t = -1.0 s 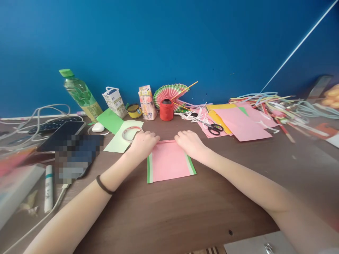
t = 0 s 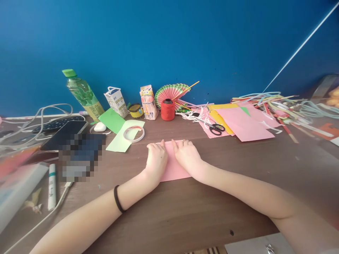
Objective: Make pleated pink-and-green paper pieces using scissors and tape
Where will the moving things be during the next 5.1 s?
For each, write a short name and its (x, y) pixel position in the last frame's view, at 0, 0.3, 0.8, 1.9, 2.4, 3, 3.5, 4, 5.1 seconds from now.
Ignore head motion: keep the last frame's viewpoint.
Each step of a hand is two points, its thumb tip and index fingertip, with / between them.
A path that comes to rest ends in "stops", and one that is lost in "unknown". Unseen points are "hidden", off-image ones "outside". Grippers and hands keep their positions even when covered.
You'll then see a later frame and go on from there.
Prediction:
pink paper sheet with green edges: (172, 162) (171, 161) (173, 161) (178, 166) (178, 163) (175, 162) (169, 129) (169, 135) (169, 139)
left hand: (158, 152)/(163, 142) (157, 150)/(158, 147) (162, 149)/(165, 144) (165, 145)/(165, 147) (167, 141)/(167, 144) (160, 142)/(157, 147) (152, 123)/(152, 123) (155, 143)/(153, 146) (159, 151)/(154, 152)
right hand: (182, 149)/(173, 141) (183, 148)/(178, 143) (180, 140)/(181, 144) (178, 144)/(175, 144) (182, 141)/(180, 141) (186, 139)/(185, 140) (187, 118)/(184, 119) (188, 137)/(187, 138) (187, 147)/(188, 146)

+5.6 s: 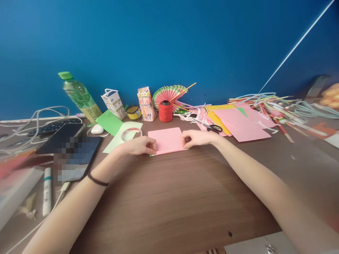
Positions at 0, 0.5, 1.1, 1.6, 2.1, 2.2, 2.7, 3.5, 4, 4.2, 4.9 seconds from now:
pink paper sheet with green edges: (167, 141) (167, 141) (167, 141) (167, 141) (167, 140) (167, 140) (167, 140) (167, 141) (166, 138) (166, 136) (171, 152)
right hand: (185, 149)/(186, 148) (185, 149)/(186, 148) (185, 149)/(186, 148) (185, 148)/(186, 148) (187, 148)/(181, 148) (188, 148)/(180, 151) (182, 148)/(175, 154) (188, 147)/(185, 153) (184, 151)/(184, 148) (184, 142)/(182, 142) (182, 133)/(179, 134)

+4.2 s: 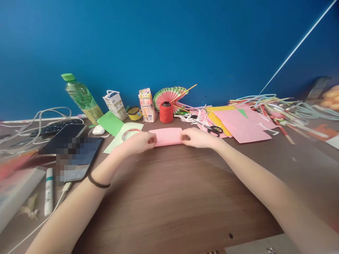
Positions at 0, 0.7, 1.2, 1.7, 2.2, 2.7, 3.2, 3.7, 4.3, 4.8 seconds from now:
pink paper sheet with green edges: (167, 137) (172, 153) (173, 160) (173, 159) (173, 159) (173, 159) (172, 160) stops
left hand: (152, 144)/(153, 146) (155, 138)/(155, 138) (157, 143)/(155, 145) (155, 144)/(155, 146) (153, 145)/(155, 147) (151, 145)/(155, 147) (154, 147)/(157, 150) (156, 154)/(158, 156) (160, 153)/(162, 148) (162, 147)/(162, 147)
right hand: (185, 143)/(183, 143) (183, 134)/(180, 135) (180, 141)/(180, 142) (183, 141)/(181, 143) (186, 140)/(181, 143) (188, 141)/(182, 143) (185, 146)/(181, 148) (184, 153)/(177, 146) (183, 153)/(176, 144) (181, 144)/(182, 145)

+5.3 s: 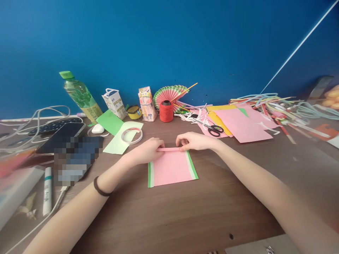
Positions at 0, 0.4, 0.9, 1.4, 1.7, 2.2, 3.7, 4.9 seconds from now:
pink paper sheet with green edges: (172, 167) (171, 156) (168, 129) (168, 141) stops
left hand: (163, 150)/(162, 153) (159, 141)/(157, 145) (152, 131)/(152, 132) (154, 148)/(152, 150) (154, 149)/(152, 151) (156, 152)/(151, 152) (154, 153)/(152, 152) (154, 152)/(166, 152)
right hand: (181, 151)/(180, 148) (181, 139)/(182, 140) (184, 124)/(184, 128) (183, 145)/(184, 146) (184, 147)/(185, 148) (184, 150)/(185, 149) (184, 150)/(187, 149) (182, 150)/(171, 151)

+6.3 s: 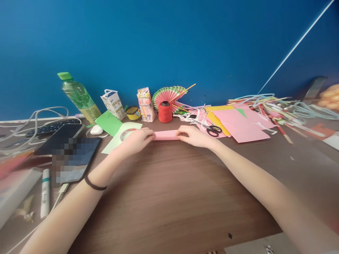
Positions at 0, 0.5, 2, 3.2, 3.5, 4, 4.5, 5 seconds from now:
pink paper sheet with green edges: (166, 135) (166, 148) (168, 151) (168, 153) (169, 153) (169, 153) (169, 155) (171, 162)
left hand: (154, 136)/(153, 141) (152, 135)/(151, 139) (147, 143)/(151, 143) (155, 151)/(161, 143) (156, 150)/(158, 145) (156, 150)/(159, 147) (160, 144)/(159, 144) (161, 150)/(159, 150)
right hand: (179, 137)/(177, 139) (178, 135)/(176, 135) (182, 137)/(180, 140) (180, 147)/(168, 140) (178, 147)/(168, 141) (181, 145)/(176, 143) (175, 142)/(174, 142) (177, 146)/(176, 145)

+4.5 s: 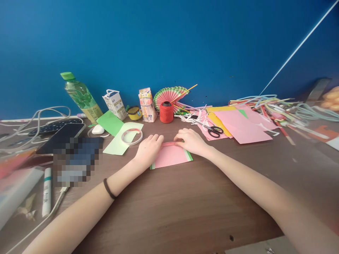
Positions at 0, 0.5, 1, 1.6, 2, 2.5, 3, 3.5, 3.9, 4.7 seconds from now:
pink paper sheet with green edges: (171, 155) (172, 162) (170, 153) (169, 129) (168, 140) stops
left hand: (162, 144)/(161, 145) (163, 150)/(161, 151) (162, 143)/(161, 145) (156, 131)/(159, 131) (157, 145)/(156, 146) (157, 148)/(156, 150) (156, 149)/(156, 149) (155, 150)/(155, 149) (155, 149)/(156, 149) (154, 149)/(165, 149)
right hand: (176, 143)/(176, 143) (178, 146)/(177, 146) (178, 141)/(178, 142) (182, 128)/(180, 130) (181, 139)/(180, 142) (182, 143)/(183, 143) (181, 144)/(182, 144) (181, 144)/(183, 144) (182, 145)/(183, 144) (182, 145)/(174, 149)

